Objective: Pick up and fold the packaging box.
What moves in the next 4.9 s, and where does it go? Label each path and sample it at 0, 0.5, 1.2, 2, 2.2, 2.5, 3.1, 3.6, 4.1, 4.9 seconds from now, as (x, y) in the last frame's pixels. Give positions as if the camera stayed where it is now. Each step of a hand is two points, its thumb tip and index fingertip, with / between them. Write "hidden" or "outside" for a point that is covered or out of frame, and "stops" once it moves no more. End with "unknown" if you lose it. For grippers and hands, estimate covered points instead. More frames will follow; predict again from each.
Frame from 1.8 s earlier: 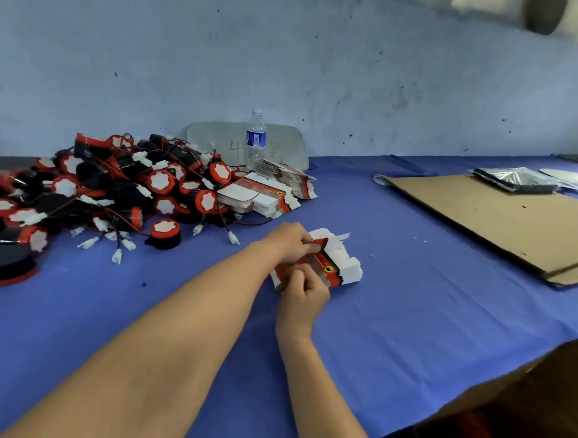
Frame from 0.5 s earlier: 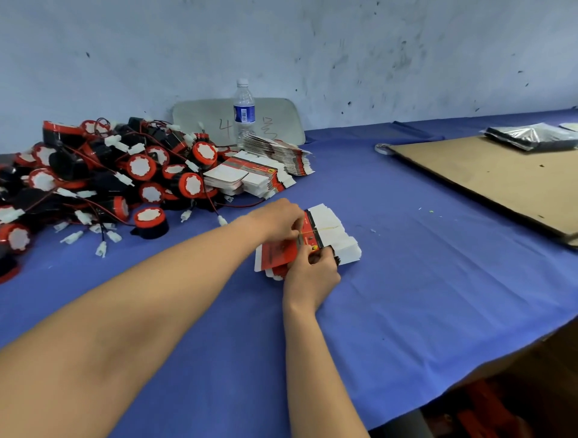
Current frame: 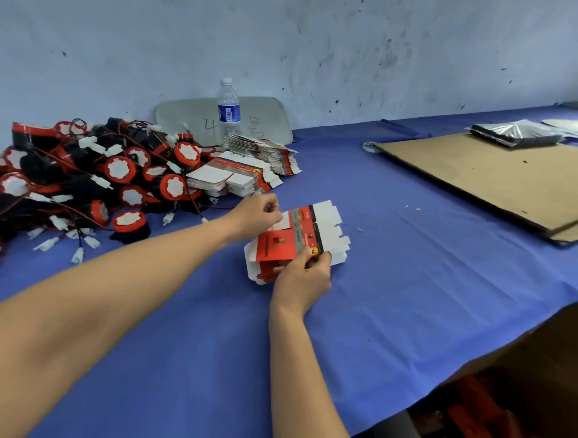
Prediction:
red and white packaging box: (294, 236) (269, 245) (207, 277) (167, 266) (162, 266) (155, 272) (141, 252) (137, 246) (136, 248) (144, 261)
left hand: (277, 215)/(274, 217) (273, 200)/(273, 208) (171, 237)/(196, 229) (147, 250)/(156, 251) (144, 244)/(154, 249) (127, 237)/(142, 228) (113, 242)/(98, 226) (127, 239)/(97, 204) (113, 241)/(103, 217) (92, 249)/(127, 251)

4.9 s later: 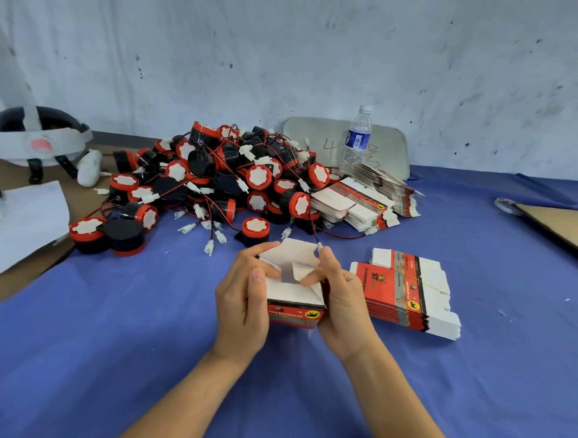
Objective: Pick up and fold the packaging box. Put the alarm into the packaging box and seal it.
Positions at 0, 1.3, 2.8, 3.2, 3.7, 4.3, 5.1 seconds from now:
red and white packaging box: (292, 287) (298, 270) (304, 273) (305, 276) (305, 271) (296, 274) (297, 300)
red and black wired alarm: (255, 231) (255, 231) (255, 231) (255, 231) (255, 231) (255, 231) (221, 216)
left hand: (254, 262)/(275, 270) (324, 295)/(315, 262) (327, 309)/(274, 222) (325, 310)/(283, 224) (322, 304)/(277, 223) (243, 269)/(234, 232) (202, 198)/(220, 187)
right hand: (315, 253)/(305, 290) (312, 250)/(302, 240) (303, 267)/(315, 227) (302, 267)/(308, 231) (324, 255)/(305, 239) (267, 288)/(282, 276) (308, 261)/(305, 250)

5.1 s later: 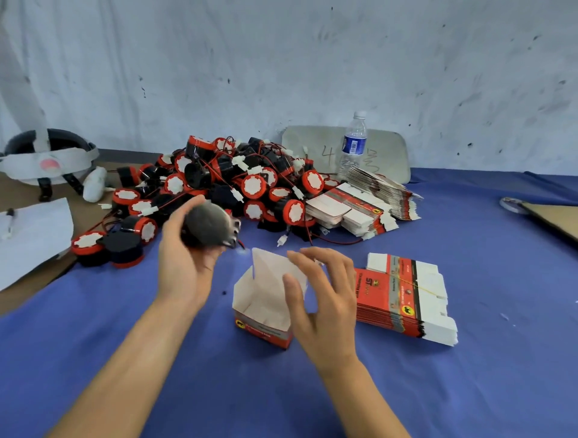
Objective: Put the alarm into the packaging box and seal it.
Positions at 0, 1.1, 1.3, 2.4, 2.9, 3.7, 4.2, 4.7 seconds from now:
red and white packaging box: (266, 305) (266, 305) (266, 305) (266, 305) (289, 293) (283, 294) (277, 297) (285, 298)
red and black wired alarm: (208, 226) (217, 275) (220, 259) (285, 254) (285, 254) (287, 275) (283, 278) (293, 293)
left hand: (190, 209)/(207, 197) (216, 231)/(270, 246) (182, 243)/(257, 239) (242, 277)/(241, 222) (292, 306)/(279, 257) (287, 304)/(278, 269) (283, 305)/(284, 248) (289, 313)/(292, 259)
right hand: (291, 268)/(290, 257) (290, 266)/(281, 255) (335, 263)/(319, 246) (290, 268)/(289, 261) (310, 266)/(301, 260) (322, 286)/(309, 286) (308, 287)/(302, 284) (322, 289)/(305, 270)

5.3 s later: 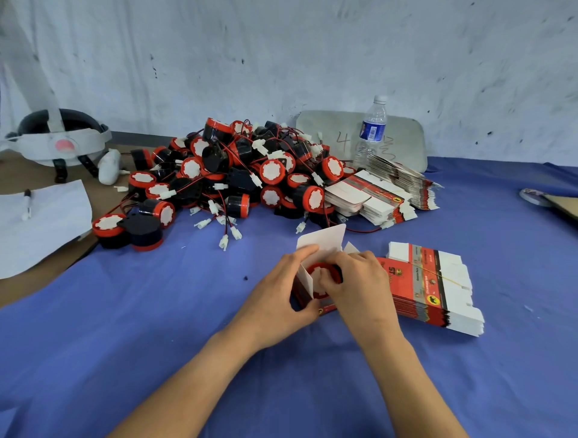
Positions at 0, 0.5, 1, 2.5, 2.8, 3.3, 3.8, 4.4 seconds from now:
red and white packaging box: (319, 282) (322, 281) (313, 271) (312, 264) stops
red and black wired alarm: (321, 276) (322, 281) (307, 272) stops
left hand: (322, 301)/(319, 244) (322, 303)/(337, 263) (302, 284)/(316, 279) (315, 303)/(320, 253) (321, 302)/(326, 258) (324, 293)/(333, 274) (324, 289)/(327, 276) (317, 287)/(320, 272)
right hand: (326, 265)/(323, 259) (328, 268)/(323, 270) (321, 282)/(297, 250) (331, 267)/(326, 276) (333, 272)/(332, 285) (329, 270)/(328, 264) (327, 267)/(326, 265) (327, 261)/(331, 277)

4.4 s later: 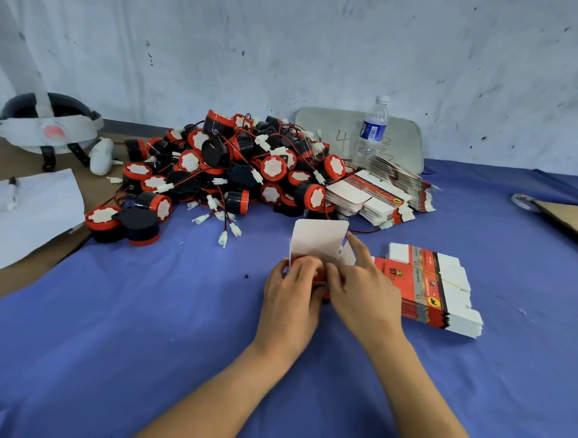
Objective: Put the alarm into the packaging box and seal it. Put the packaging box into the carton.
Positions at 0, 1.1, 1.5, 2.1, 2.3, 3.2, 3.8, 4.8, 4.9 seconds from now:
red and white packaging box: (318, 265) (314, 264) (312, 268) (323, 280) (325, 279) (307, 270) (312, 272) (331, 288) (377, 270)
left hand: (320, 287)/(324, 272) (308, 273)/(314, 240) (290, 275)/(317, 265) (346, 299)/(344, 282) (347, 299)/(337, 286) (324, 297)/(297, 236) (306, 288)/(308, 256) (334, 275)/(323, 255) (326, 277)/(321, 246)
right hand: (330, 261)/(333, 276) (323, 264)/(327, 260) (341, 271)/(330, 271) (332, 252)/(328, 247) (341, 252)/(335, 232) (299, 278)/(298, 258) (307, 285)/(321, 251) (343, 278)/(340, 277) (423, 272)/(391, 264)

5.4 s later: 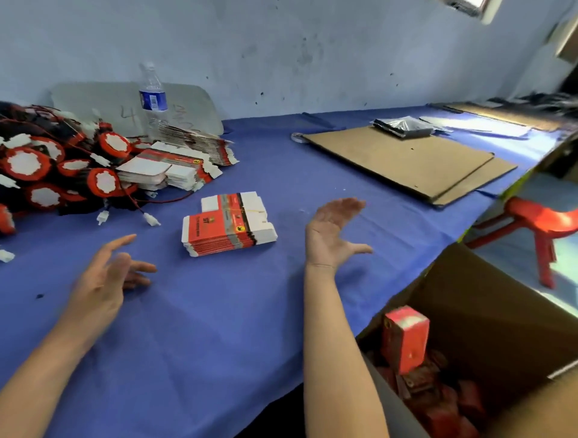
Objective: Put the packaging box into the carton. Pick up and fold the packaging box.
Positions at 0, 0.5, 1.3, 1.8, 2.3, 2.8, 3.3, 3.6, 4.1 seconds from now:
rubber-banded stack of flat boxes: (228, 224) (228, 222) (221, 226) (230, 226) (229, 226) (232, 208) (231, 215) (219, 209) (254, 247)

